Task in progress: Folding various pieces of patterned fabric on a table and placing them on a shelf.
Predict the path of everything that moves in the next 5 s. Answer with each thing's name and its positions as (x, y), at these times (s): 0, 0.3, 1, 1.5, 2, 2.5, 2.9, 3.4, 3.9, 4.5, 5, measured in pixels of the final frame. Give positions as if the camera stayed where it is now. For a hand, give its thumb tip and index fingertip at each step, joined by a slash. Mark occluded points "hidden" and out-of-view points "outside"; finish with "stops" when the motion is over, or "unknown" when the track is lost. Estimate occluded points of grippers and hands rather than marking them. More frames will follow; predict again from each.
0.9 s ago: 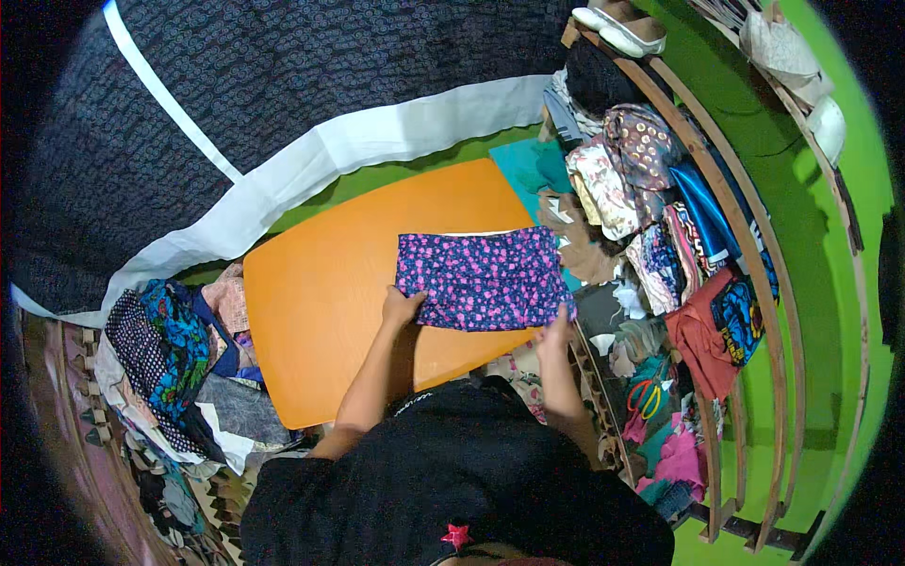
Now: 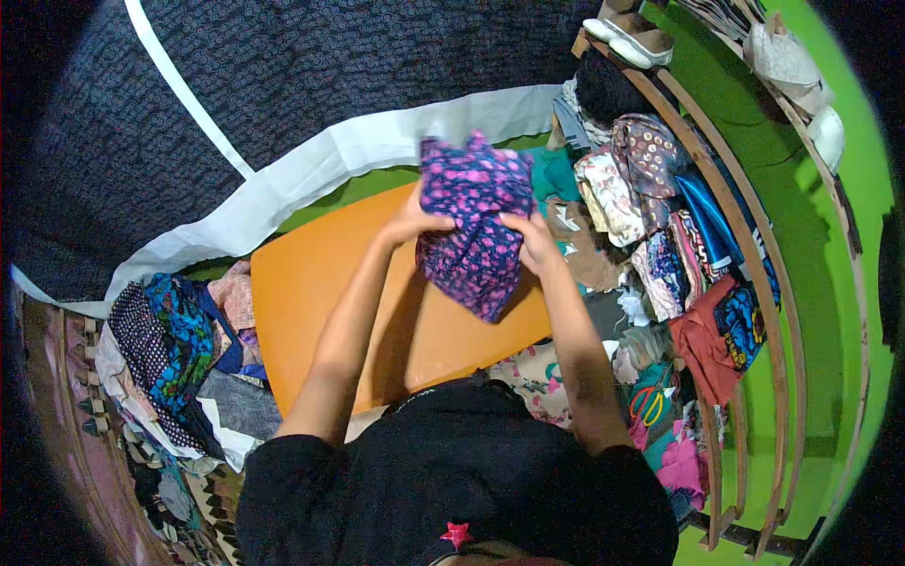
navy fabric with pink floral print: (475, 224) (467, 202) (450, 305) (451, 290) (451, 291) (463, 330) (582, 353) (719, 440) (750, 377) (746, 364) (735, 406)
left hand: (452, 222)/(440, 179) (443, 203)/(444, 175) (416, 360)/(420, 342) (426, 271)/(418, 259) (426, 273)/(407, 269) (466, 295)/(475, 292) (602, 285)/(605, 279) (737, 347)/(756, 329) (711, 366)/(743, 337) (737, 332)/(744, 322) (749, 326)/(764, 306)
right hand: (502, 217)/(506, 196) (507, 223)/(509, 204) (475, 355)/(454, 342) (471, 296)/(496, 274) (446, 290)/(463, 252) (478, 333)/(486, 307) (596, 377)/(609, 348) (719, 473)/(721, 452) (756, 399)/(756, 380) (754, 388)/(757, 367) (749, 410)/(753, 385)

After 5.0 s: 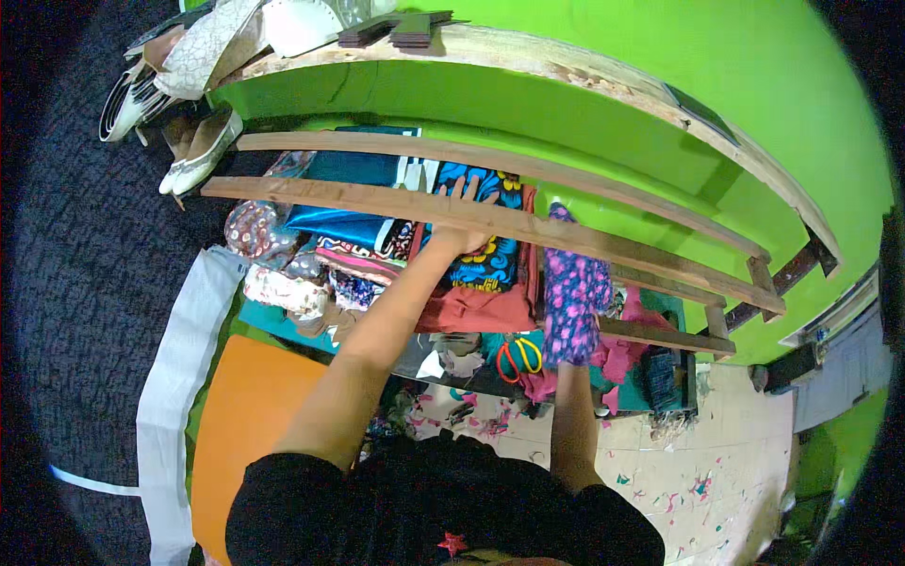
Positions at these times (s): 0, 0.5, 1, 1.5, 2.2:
navy fabric with pink floral print: (574, 286) (533, 240) (510, 225) (493, 228) (476, 219)
left hand: (499, 222)/(496, 188) (487, 233)/(489, 198) (479, 215)/(478, 185) (454, 187)/(446, 179) (461, 198)/(455, 186)
right hand: (591, 273)/(571, 249) (572, 239)/(557, 216) (555, 208)/(557, 189) (529, 203)/(551, 184) (492, 217)/(490, 194)

